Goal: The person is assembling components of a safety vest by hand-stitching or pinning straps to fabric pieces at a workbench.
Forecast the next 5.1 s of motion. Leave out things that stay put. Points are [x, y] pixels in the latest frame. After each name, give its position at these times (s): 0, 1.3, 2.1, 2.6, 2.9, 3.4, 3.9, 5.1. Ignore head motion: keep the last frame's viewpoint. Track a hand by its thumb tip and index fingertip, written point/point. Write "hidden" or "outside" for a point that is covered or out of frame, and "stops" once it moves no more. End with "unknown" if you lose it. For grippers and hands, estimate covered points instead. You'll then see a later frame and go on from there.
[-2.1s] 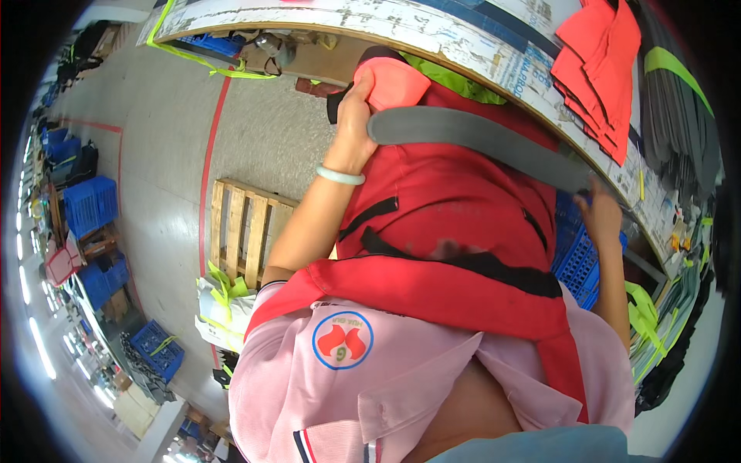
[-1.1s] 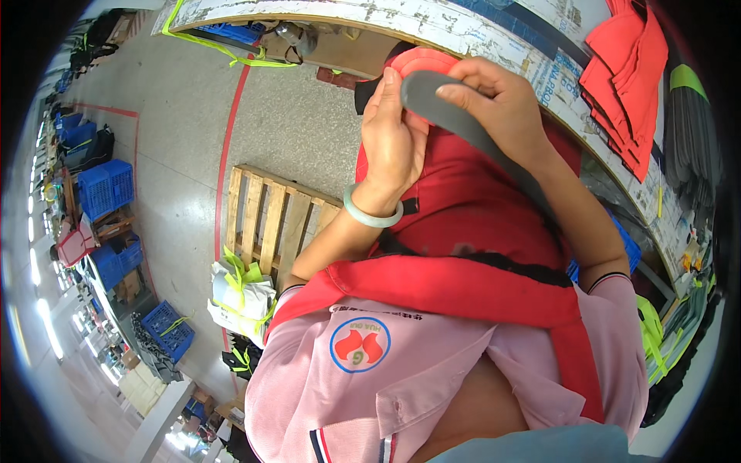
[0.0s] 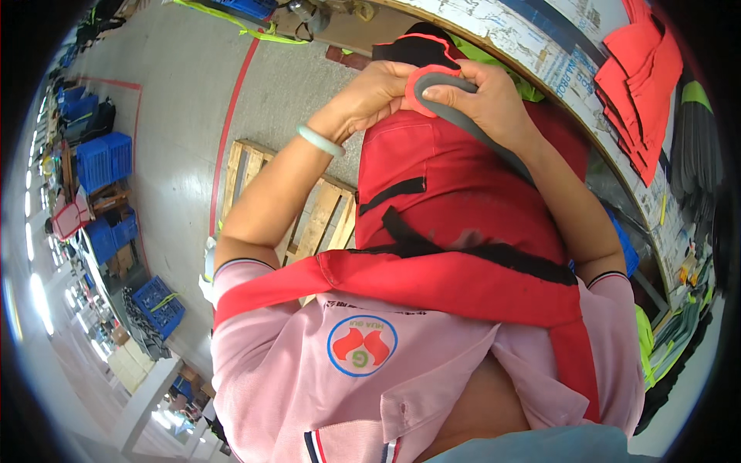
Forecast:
red and black fabric strap sleeve: [421, 49] [413, 48] [397, 30] [392, 42] [402, 48] [380, 39] [379, 42] [374, 33]
grey foam strip: [498, 148] [505, 151] [490, 137] [510, 163] [517, 170] [500, 168] [499, 143] [492, 146]
left hand: [420, 73]/[434, 74] [429, 75]/[430, 73] [414, 26]/[445, 16] [417, 33]/[428, 31] [434, 46]/[457, 57] [407, 34]/[424, 43] [426, 40]/[438, 47] [423, 43]/[429, 39]
right hand: [430, 94]/[439, 90] [453, 91]/[451, 93] [440, 64]/[440, 36] [437, 64]/[429, 27] [456, 100]/[434, 69] [444, 116]/[434, 92] [441, 91]/[430, 71] [438, 101]/[424, 79]

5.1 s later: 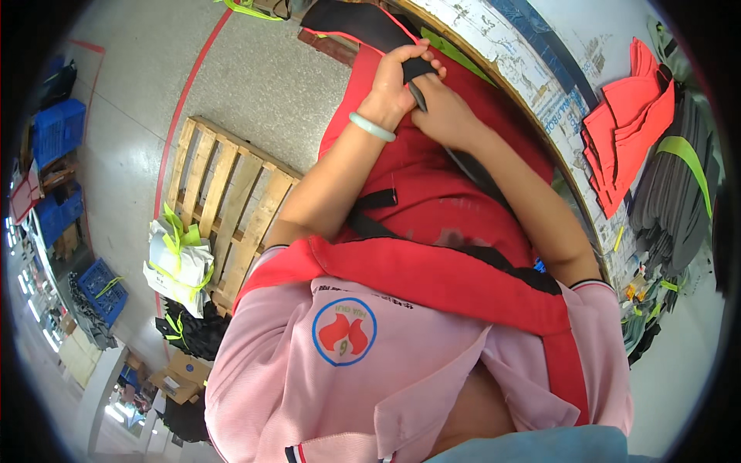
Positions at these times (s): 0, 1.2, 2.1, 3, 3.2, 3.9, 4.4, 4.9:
red and black fabric strap sleeve: [370, 25] [376, 34] [380, 32] [381, 39] [393, 39] stops
grey foam strip: [469, 166] [471, 179] [460, 145] [422, 113] [422, 93] [426, 113] [415, 90] [427, 103]
right hand: [422, 111]/[411, 84] [431, 131]/[427, 105] [422, 101]/[419, 80] [429, 129]/[417, 103] [427, 105]/[417, 77] [429, 134]/[415, 98] [417, 105]/[416, 90] [432, 119]/[421, 87]

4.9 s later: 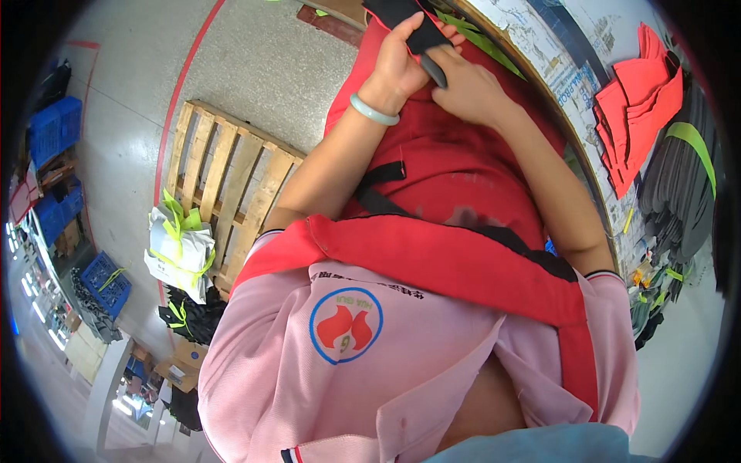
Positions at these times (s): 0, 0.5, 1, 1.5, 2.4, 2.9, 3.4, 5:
red and black fabric strap sleeve: [394, 10] [387, 8] outside outside [539, 9] [605, 59] outside [362, 20]
grey foam strip: [434, 72] [437, 86] [446, 94] [422, 70] [454, 175] hidden hidden hidden
left hand: [420, 15]/[438, 22] [413, 15]/[424, 20] [415, 19]/[434, 21] [415, 19]/[428, 20] [496, 89]/[524, 98] [491, 114]/[486, 142] [478, 6]/[482, 15] outside
right hand: [440, 88]/[428, 56] [442, 106]/[429, 68] [462, 92]/[436, 73] [449, 84]/[429, 65] [506, 35]/[461, 10] [643, 26]/[624, 8] [504, 83]/[502, 48] [439, 126]/[445, 133]

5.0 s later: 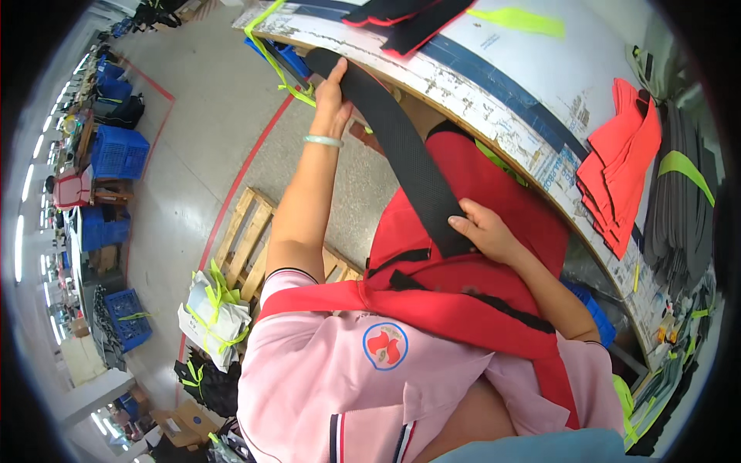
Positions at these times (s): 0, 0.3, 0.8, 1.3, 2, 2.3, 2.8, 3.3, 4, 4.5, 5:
red and black fabric strap sleeve: [402, 145] [402, 146] [425, 230] [420, 232] [447, 235] [466, 231] [467, 230] [450, 230] [447, 234] [438, 234] [432, 237]
left hand: [344, 62]/[351, 61] [449, 94]/[445, 94] [480, 201]/[476, 198] [483, 181]/[478, 190] [515, 191]/[519, 198] [524, 210]/[522, 214] [518, 219]/[524, 215] [504, 219]/[511, 214] [504, 225]/[508, 219] [502, 220]/[506, 216] [498, 228]/[504, 222]
right hand: [453, 223]/[458, 229] [486, 150]/[480, 133] [487, 147]/[484, 161] [508, 152]/[496, 165] [642, 253]/[646, 252] [636, 257]/[638, 259] [551, 231]/[544, 225] [527, 227]/[521, 229] [518, 232]/[511, 236] [528, 227]/[525, 232] [514, 231]/[512, 240]

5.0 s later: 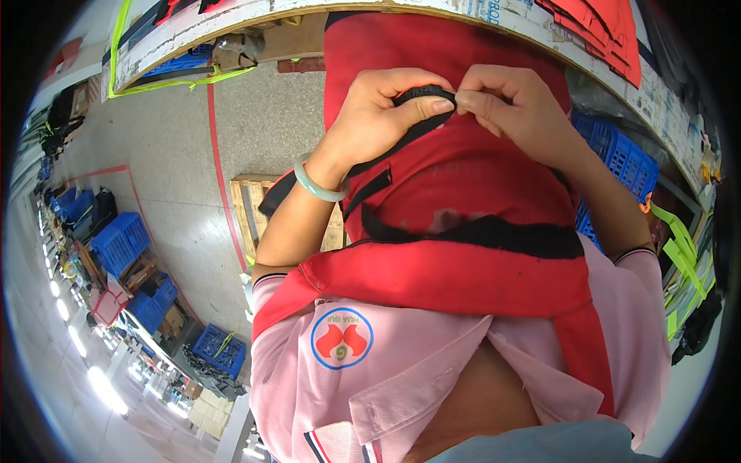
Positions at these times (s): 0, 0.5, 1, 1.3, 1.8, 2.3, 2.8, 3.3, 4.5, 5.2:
red and black fabric strap sleeve: [361, 166] [375, 145] [377, 77] [428, 21] outside outside outside outside [328, 23] outside
left hand: [444, 107]/[449, 94] [437, 84]/[448, 75] outside [418, 50]/[412, 53] [404, 49]/[410, 46] outside outside outside [218, 15]/[226, 9] outside
right hand: [466, 103]/[472, 114] [625, 46]/[623, 35] [510, 41]/[496, 23] outside [418, 56]/[425, 71] [514, 26]/[502, 31] [511, 37]/[498, 31] [480, 22]/[468, 21] [488, 25]/[479, 23] outside

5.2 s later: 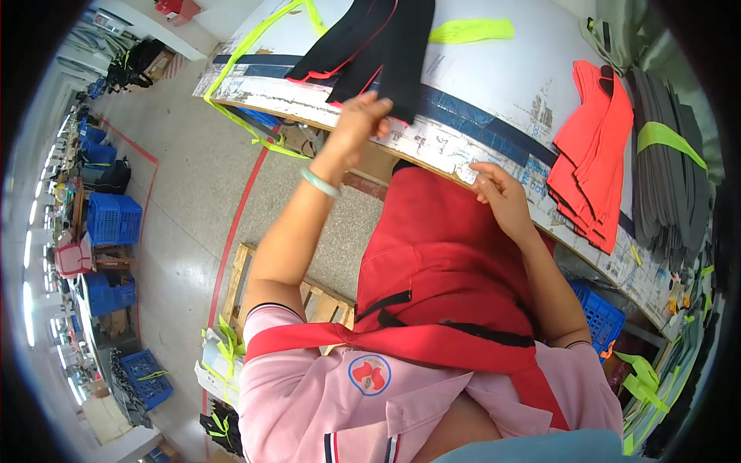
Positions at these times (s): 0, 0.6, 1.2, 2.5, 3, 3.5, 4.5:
red and black fabric strap sleeve: [408, 41] [378, 39] stops
red and black fabric strap sleeve: [599, 150] [599, 150] [599, 150] [499, 209] [496, 209] [515, 200] [487, 209]
grey foam strip: hidden hidden hidden hidden [686, 209] [689, 342] [523, 249]
left hand: [389, 103]/[390, 102] [305, 84]/[310, 84] [441, 169]/[450, 165] [437, 117]/[447, 115] [429, 122]/[440, 123] [443, 117]/[455, 114] [452, 152]/[474, 154]
right hand: [482, 180]/[472, 170] [481, 189]/[474, 180] [588, 181]/[596, 163] [615, 247]/[616, 241] [701, 278]/[701, 280] unknown

